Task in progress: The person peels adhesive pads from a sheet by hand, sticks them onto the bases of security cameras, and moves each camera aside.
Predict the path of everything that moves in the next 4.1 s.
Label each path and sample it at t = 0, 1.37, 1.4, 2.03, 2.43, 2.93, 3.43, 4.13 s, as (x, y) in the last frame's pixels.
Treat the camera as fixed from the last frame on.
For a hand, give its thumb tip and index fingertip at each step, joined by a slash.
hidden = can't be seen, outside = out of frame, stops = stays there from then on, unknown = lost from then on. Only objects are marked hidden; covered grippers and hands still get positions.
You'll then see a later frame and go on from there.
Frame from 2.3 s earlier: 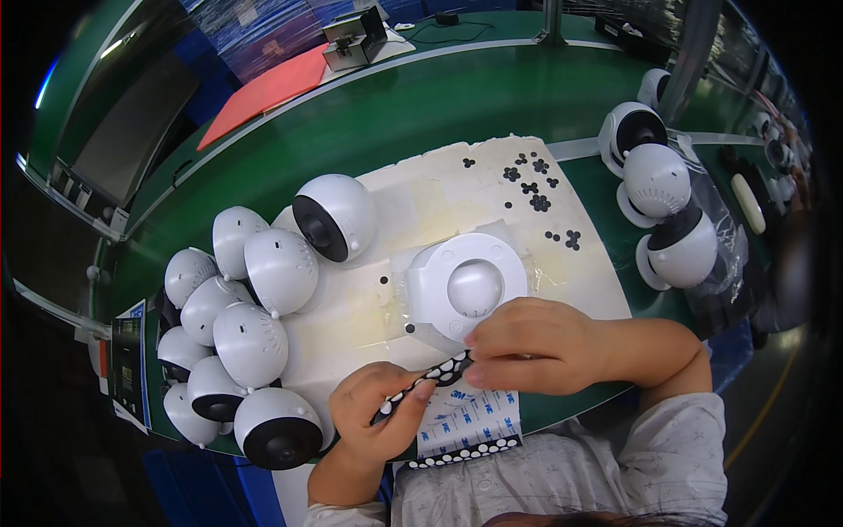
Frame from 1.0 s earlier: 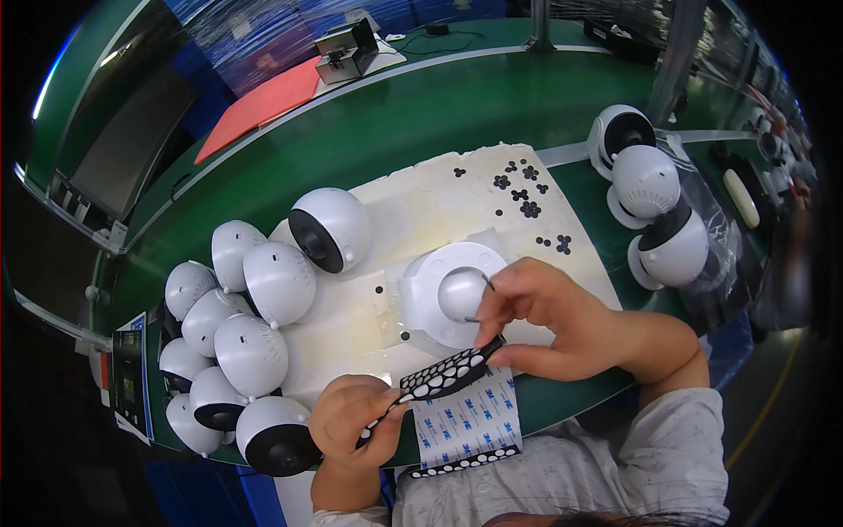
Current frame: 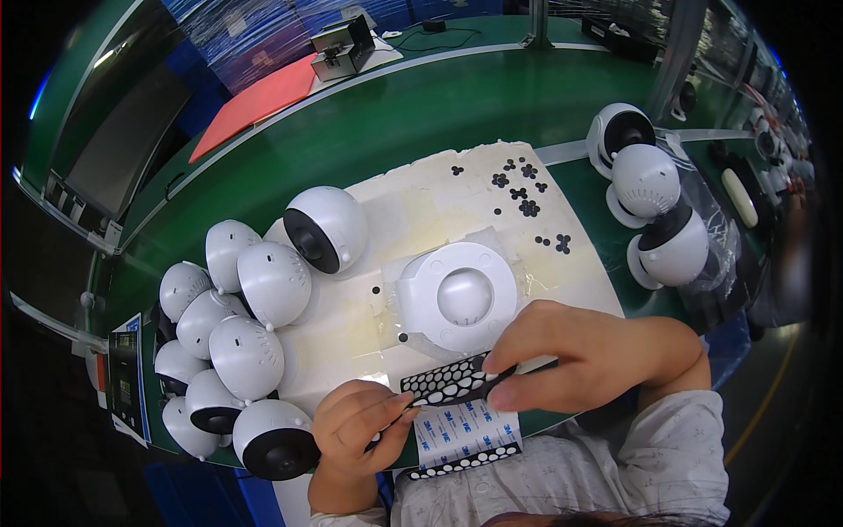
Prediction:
black adhesive pad sheet: (457, 408) (471, 396) (470, 397) (477, 402) stops
small round black pad: hidden (493, 257) (498, 248) (453, 280) (450, 280) (441, 275) stops
small round black pad: hidden (472, 233) (472, 225) (441, 237) (438, 239) (449, 293) (459, 342) (457, 336)
left hand: (414, 405)/(406, 397) (447, 396)/(444, 382) (446, 396)/(443, 383) (453, 396)/(450, 385) (455, 397)/(452, 386) (451, 390)/(449, 380) (452, 386)/(447, 378) (448, 382)/(443, 374)
right hand: (518, 392)/(476, 407) (525, 278)/(478, 243) (524, 277)/(478, 240) (466, 274)/(445, 235) (466, 277)/(443, 234) (496, 308)/(489, 292) (478, 341)/(473, 339) (490, 379)/(463, 334)

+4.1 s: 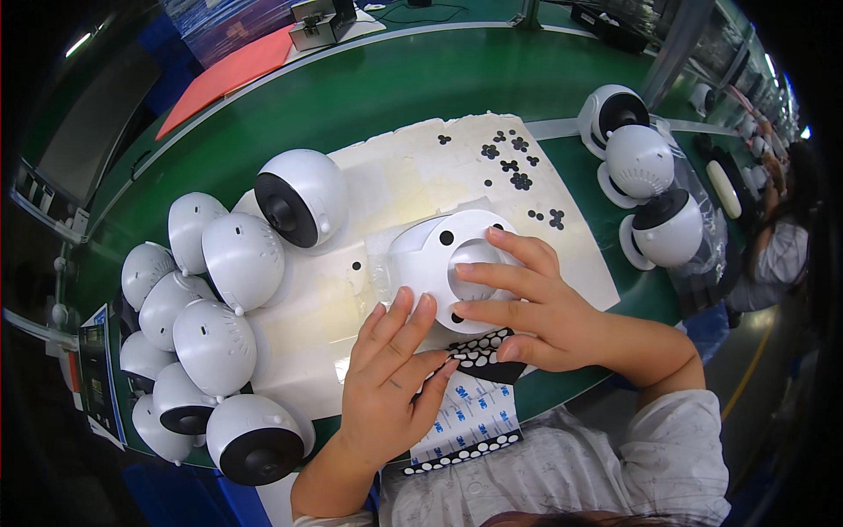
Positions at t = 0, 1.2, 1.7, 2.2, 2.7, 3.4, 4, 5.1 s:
white dome security camera: (454, 269) (458, 275) (458, 275) (458, 275) (466, 275) (473, 274) (455, 275) (435, 70)
left hand: (443, 367)/(437, 359) (446, 383)/(421, 388) (441, 387)/(419, 363) (439, 388)/(437, 374) (441, 377)/(444, 363) (442, 368)/(447, 354) (437, 362)/(438, 348) (468, 369)/(472, 357)
right hand: (494, 363)/(461, 314) (508, 374)/(498, 338) (501, 370)/(492, 332) (514, 360)/(513, 343) (512, 316)/(517, 314) (507, 309)/(510, 302) (516, 336)/(500, 311) (453, 119)/(452, 114)

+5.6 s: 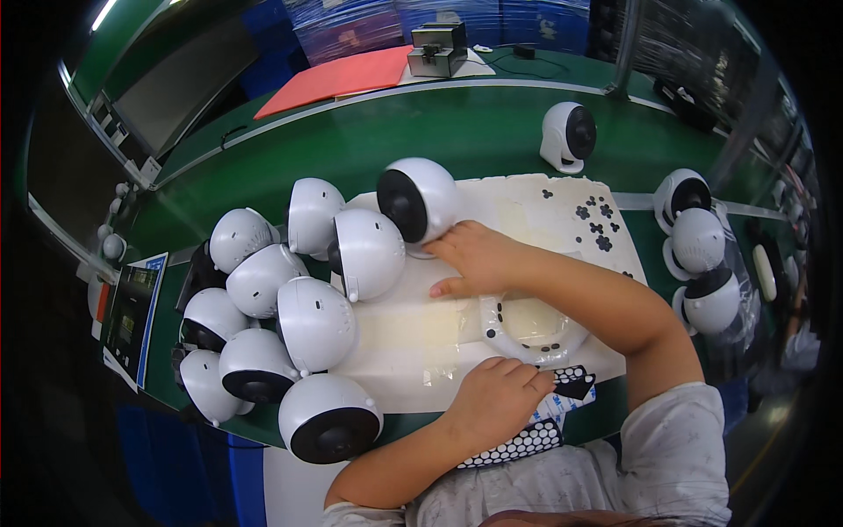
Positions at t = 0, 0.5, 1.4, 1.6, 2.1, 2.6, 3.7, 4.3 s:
white dome security camera: (418, 200) (545, 255) (566, 302) (566, 302) (566, 302) (566, 302) (557, 308) (557, 309)
small round black pad: hidden hidden hidden hidden hidden hidden (594, 283) (578, 267)
left hand: (545, 390)/(547, 380) (541, 394)/(542, 374) (521, 387)/(520, 381) (519, 387)/(519, 383) (523, 389)/(524, 380) (529, 388)/(527, 379) (520, 390)/(520, 383) (521, 388)/(519, 381)
right hand: (435, 277)/(431, 255) (573, 233)/(561, 222) (578, 389)/(574, 365) (581, 382)/(580, 367) (572, 393)/(565, 368) (572, 387)/(556, 372) (610, 285)/(607, 220) (604, 295)/(597, 269)

